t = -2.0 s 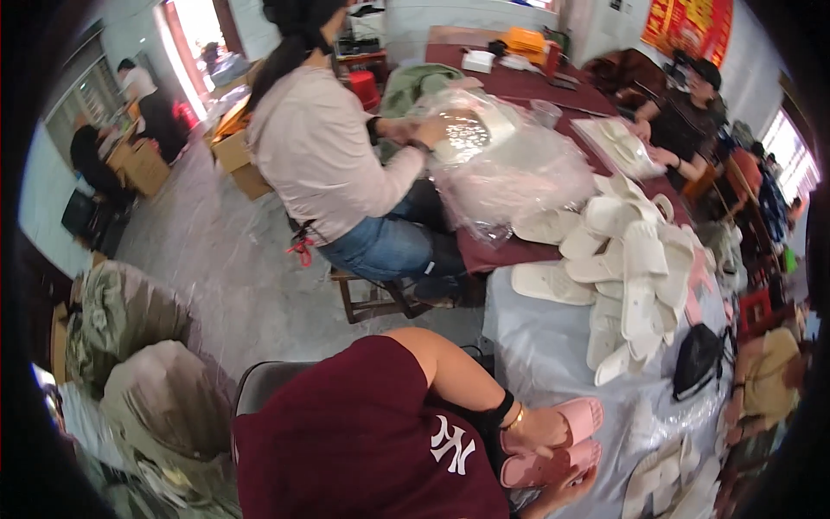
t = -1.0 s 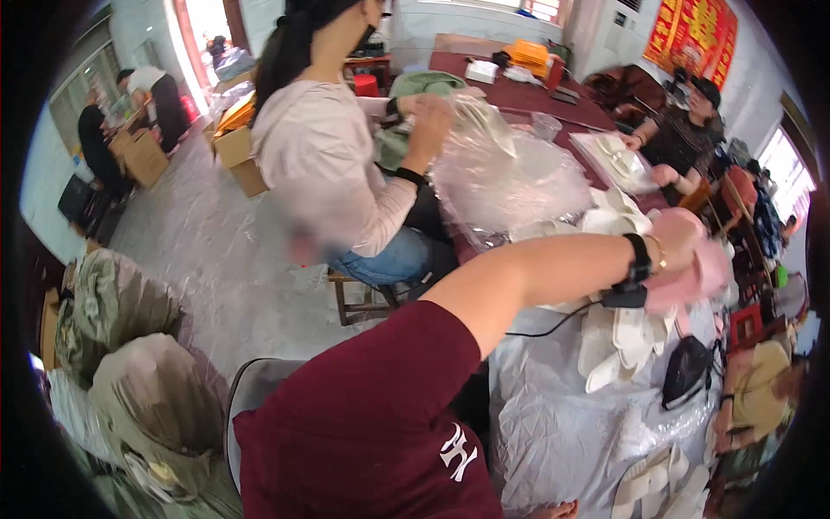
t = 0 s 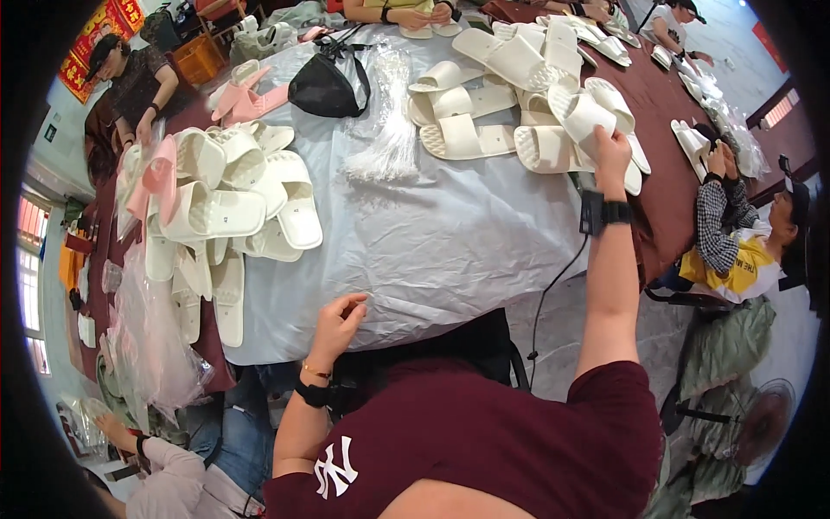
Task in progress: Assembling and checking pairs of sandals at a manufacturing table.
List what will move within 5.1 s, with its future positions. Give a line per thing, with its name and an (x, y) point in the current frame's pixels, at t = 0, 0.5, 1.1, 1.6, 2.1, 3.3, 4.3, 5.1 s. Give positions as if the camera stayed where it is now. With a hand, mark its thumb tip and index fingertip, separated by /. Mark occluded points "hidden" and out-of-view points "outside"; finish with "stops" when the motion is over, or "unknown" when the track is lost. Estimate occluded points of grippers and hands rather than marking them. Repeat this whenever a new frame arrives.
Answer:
white slide sandal: (586, 123) (399, 279) (402, 285) (379, 281) (377, 280) (366, 286) (373, 285) (375, 282)
white slide sandal: (617, 119) (486, 257) (485, 238) (430, 262) stops
thin clear plastic tie: hidden hidden hidden hidden (381, 173) (376, 267) (395, 270) (395, 269)
left hand: (363, 307)/(365, 299) (380, 263)/(372, 247) (400, 279)/(358, 240) (381, 275)/(351, 243) (379, 283)/(351, 254) (306, 261)/(308, 246) (359, 244)/(346, 244) (345, 231)/(339, 230)
right hand: (596, 125)/(604, 123) (412, 305)/(405, 288) (499, 246)/(508, 208) (459, 222)/(446, 211) (396, 187)/(391, 185) (459, 268)/(459, 268) (402, 276)/(406, 276) (399, 280)/(402, 280)

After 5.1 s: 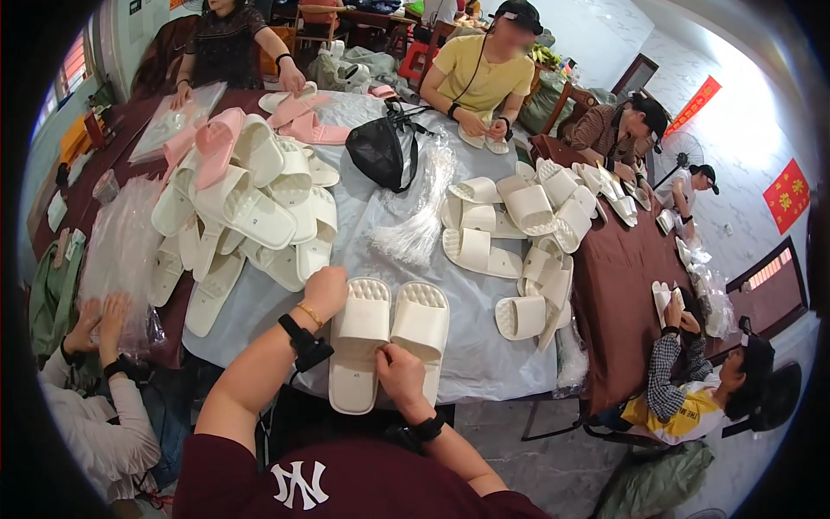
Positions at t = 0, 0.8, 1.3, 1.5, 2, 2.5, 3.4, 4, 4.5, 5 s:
thin clear plastic tie: (379, 340) (381, 353) (376, 361) (367, 360) (402, 342) (410, 342) (408, 289) (409, 286) (407, 290) (399, 290)
left hand: (347, 287)/(341, 283) (348, 280)/(348, 273) (357, 265)/(359, 259) (367, 269)/(368, 262) (410, 275)/(410, 271) (434, 303)/(422, 300) (405, 288)/(404, 287) (398, 286)/(408, 284) (408, 294)/(408, 291) (395, 284)/(395, 287)
right hand: (381, 351)/(382, 352) (392, 361)/(393, 360) (401, 387)/(403, 386) (382, 397)/(385, 396) (406, 359)/(406, 356) (407, 361)/(407, 358) (405, 294)/(404, 285) (417, 289)/(410, 287) (403, 297)/(407, 282) (402, 299)/(405, 291)

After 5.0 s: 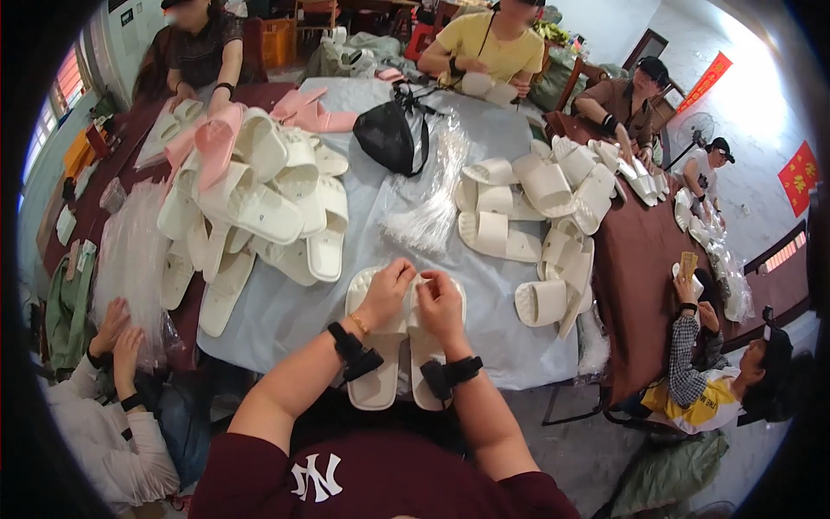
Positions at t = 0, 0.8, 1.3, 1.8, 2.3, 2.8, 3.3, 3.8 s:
thin clear plastic tie: (418, 276) (425, 276) (423, 271) (443, 269) (443, 261) hidden hidden hidden
left hand: (413, 271)/(413, 273) (415, 268)/(422, 269) (415, 264)/(424, 264) (435, 274)/(438, 264) (432, 266)/(432, 263) (435, 263)/(436, 263) stops
right hand: (421, 286)/(423, 277) (433, 278)/(431, 278) (429, 274)/(428, 274) (448, 273)/(445, 275) stops

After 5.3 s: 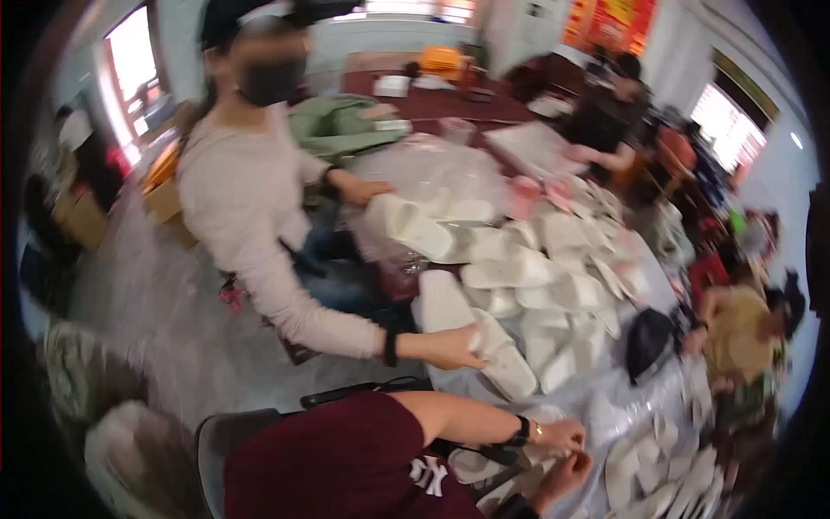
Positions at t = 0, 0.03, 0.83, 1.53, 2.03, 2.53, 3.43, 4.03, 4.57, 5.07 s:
white slide sandal: (499, 450) (499, 450) (499, 450) (499, 450) (499, 450) (499, 450) (499, 450) (499, 450) (521, 434) (523, 425)
thin clear plastic tie: (577, 452) (577, 452) hidden hidden hidden hidden hidden (545, 472) hidden hidden
left hand: (580, 450)/(576, 446) (582, 451)/(576, 447) (579, 450)/(578, 446) (577, 450)/(576, 446) (573, 450)/(573, 446) (574, 448)/(574, 443) (572, 453)/(573, 448) (531, 474)/(522, 467) (520, 464)/(515, 455) (524, 454)/(518, 445)
right hand: (575, 454)/(574, 453) (576, 454)/(575, 453) (578, 452)/(575, 451) (578, 451)/(579, 451) (575, 452)/(576, 451) (574, 452)/(578, 450) (575, 453)/(574, 457) (574, 465)/(577, 461) (564, 470)/(558, 466) (577, 490)/(572, 485)

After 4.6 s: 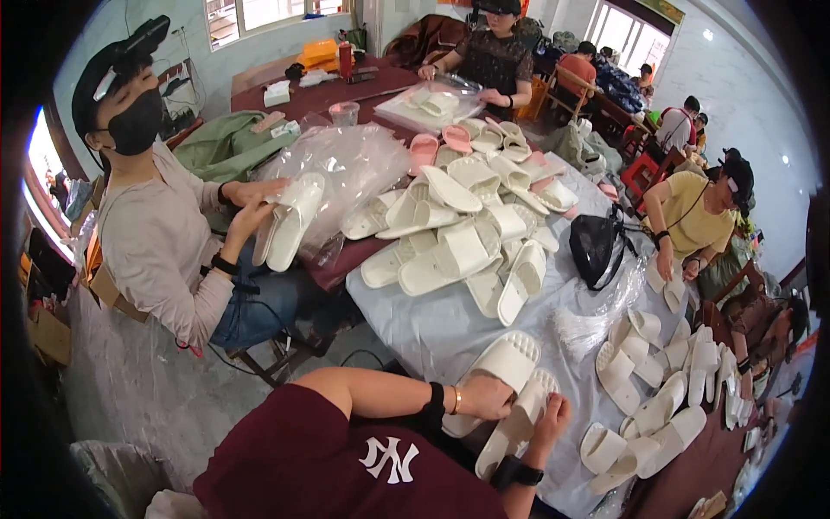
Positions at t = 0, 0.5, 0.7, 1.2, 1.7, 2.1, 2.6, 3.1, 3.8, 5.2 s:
white slide sandal: (495, 376) (492, 366) (504, 301) hidden hidden hidden hidden hidden hidden hidden
white slide sandal: (517, 424) (504, 412) (529, 350) hidden hidden hidden hidden hidden hidden hidden
white slide sandal: hidden hidden hidden hidden hidden hidden hidden (605, 349) (503, 383) (483, 373)
left hand: (510, 406)/(502, 399) (508, 395)/(499, 388) (520, 325)/(508, 318) (486, 255)/(494, 233) (454, 354)/(465, 338) (433, 347)/(438, 333) (446, 351)/(452, 338) (478, 372)/(491, 350) (515, 374)/(516, 364) (480, 349)/(484, 348)
right hand: (559, 397)/(551, 396) (581, 412)/(574, 409) (589, 430)/(584, 424) (604, 425)/(607, 422) (629, 388)/(633, 377) (603, 317)/(602, 308) (595, 338)/(593, 330) (592, 381)/(586, 373) (578, 402)/(569, 389) (587, 408)/(590, 402)

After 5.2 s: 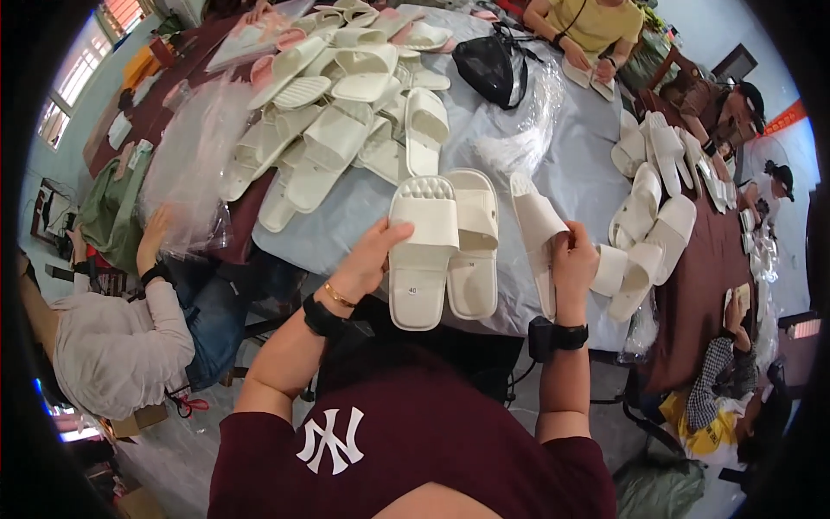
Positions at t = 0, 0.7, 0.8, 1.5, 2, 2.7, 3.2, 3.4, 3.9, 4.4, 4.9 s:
white slide sandal: (421, 253) (406, 260) (411, 260) (461, 325) (447, 281) (473, 254) (461, 250) stops
white slide sandal: (473, 244) (473, 244) (473, 244) (509, 265) (525, 274) (518, 270) (501, 268) (502, 271) (509, 267) stops
white slide sandal: (538, 240) (474, 243) (483, 242) (541, 189) (579, 153) stops
thin clear plastic tie: hidden hidden hidden hidden hidden hidden hidden (472, 126) (465, 138) (498, 224) hidden
left hand: (408, 227)/(415, 221) (354, 230)/(382, 222) (357, 228)/(386, 219) (493, 225)/(510, 212) (451, 217)/(473, 210) (456, 226)/(442, 215) (474, 115)/(469, 123) (473, 120)/(468, 123) (450, 147)/(444, 97) (487, 217)/(509, 184) (473, 171)/(487, 150)
right hand: (562, 233)/(563, 225) (510, 235)/(512, 224) (518, 235)/(518, 224) (488, 252)/(490, 210) (547, 251)/(541, 240) (531, 264)/(545, 249) (521, 274)/(530, 256) (521, 278)/(531, 261) (549, 246)/(559, 221) (514, 254)/(507, 247) (615, 335)/(600, 336)

